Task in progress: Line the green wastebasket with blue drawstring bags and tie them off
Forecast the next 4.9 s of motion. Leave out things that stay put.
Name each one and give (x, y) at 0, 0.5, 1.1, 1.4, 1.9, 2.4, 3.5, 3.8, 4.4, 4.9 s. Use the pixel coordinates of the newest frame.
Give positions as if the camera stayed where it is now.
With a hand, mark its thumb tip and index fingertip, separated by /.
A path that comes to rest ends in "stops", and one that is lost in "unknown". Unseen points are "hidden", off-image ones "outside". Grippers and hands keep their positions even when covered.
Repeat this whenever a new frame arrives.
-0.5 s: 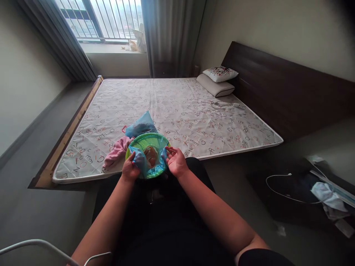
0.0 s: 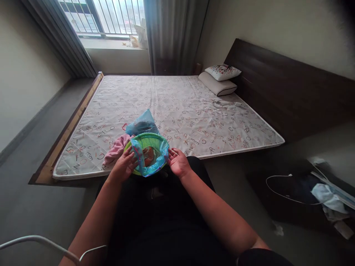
blue drawstring trash bag: (149, 158) (148, 160) (147, 162) (146, 166) (148, 167) (148, 167) (149, 169) (149, 170) (150, 175) (151, 175)
left hand: (136, 152)/(134, 146) (140, 154)/(137, 159) (136, 157)/(130, 158) (135, 160)/(129, 157) (130, 162)/(126, 159) (125, 164)/(122, 163) (115, 176)/(115, 172) (122, 178)/(122, 174) (152, 175)/(149, 173) (158, 167)/(155, 169)
right hand: (173, 149)/(174, 149) (167, 154)/(171, 150) (160, 172)/(159, 164) (160, 178)/(158, 175) (160, 178)/(160, 177) (174, 165)/(176, 163) (180, 158)/(180, 159) (174, 151)/(176, 154) (157, 166)/(158, 159) (156, 168)/(158, 168)

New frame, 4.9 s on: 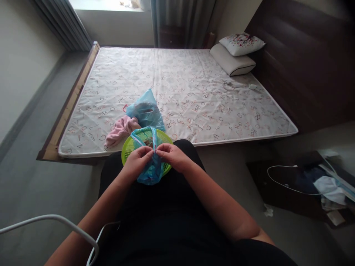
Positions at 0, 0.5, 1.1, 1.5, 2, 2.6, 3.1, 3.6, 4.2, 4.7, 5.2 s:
blue drawstring trash bag: (149, 159) (150, 158) (149, 155) (152, 149) (147, 142) (144, 149) (140, 149) (144, 152) (145, 152) (142, 160) (145, 162)
left hand: (157, 152)/(154, 153) (157, 153)/(154, 155) (154, 154)/(153, 156) (136, 145)/(133, 143) (116, 130)/(111, 128) (144, 142)/(139, 137) (107, 130)/(103, 118) (85, 127)/(62, 118) (102, 132)/(87, 128) (120, 138)/(123, 130) (134, 149)/(129, 124)
right hand: (154, 153)/(157, 153) (156, 152)/(158, 148) (159, 151)/(160, 152) (183, 131)/(182, 133) (179, 116)/(181, 111) (138, 148)/(136, 134) (140, 149)/(138, 140) (128, 159)/(127, 154) (131, 154)/(127, 148) (132, 145)/(126, 120) (137, 150)/(127, 125)

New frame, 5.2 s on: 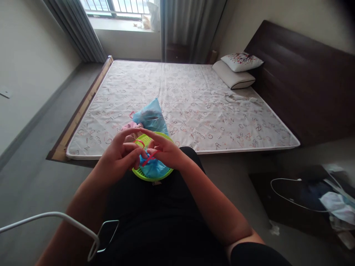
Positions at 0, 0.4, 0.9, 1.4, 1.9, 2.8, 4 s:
left hand: (144, 151)/(140, 129) (146, 154)/(140, 125) (146, 152)/(150, 133) (157, 148)/(153, 135) (155, 155)/(159, 153) (162, 158)/(161, 164) (149, 152)/(149, 154)
right hand: (146, 153)/(139, 130) (141, 155)/(136, 144) (147, 158)/(141, 153) (157, 140)/(159, 141) (169, 128)/(170, 130) (178, 125)/(179, 116) (153, 155)/(151, 154)

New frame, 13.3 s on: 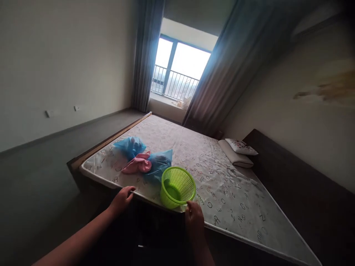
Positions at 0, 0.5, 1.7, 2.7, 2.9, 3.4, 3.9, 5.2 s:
left hand: (134, 192)/(137, 189) (122, 186)/(123, 180) (129, 184)/(130, 179) (128, 184)/(129, 187) stops
right hand: (188, 207)/(184, 203) (194, 211)/(191, 205) (198, 205)/(197, 204) (198, 204)/(198, 205) (198, 204)/(198, 206) (199, 205)/(197, 206) stops

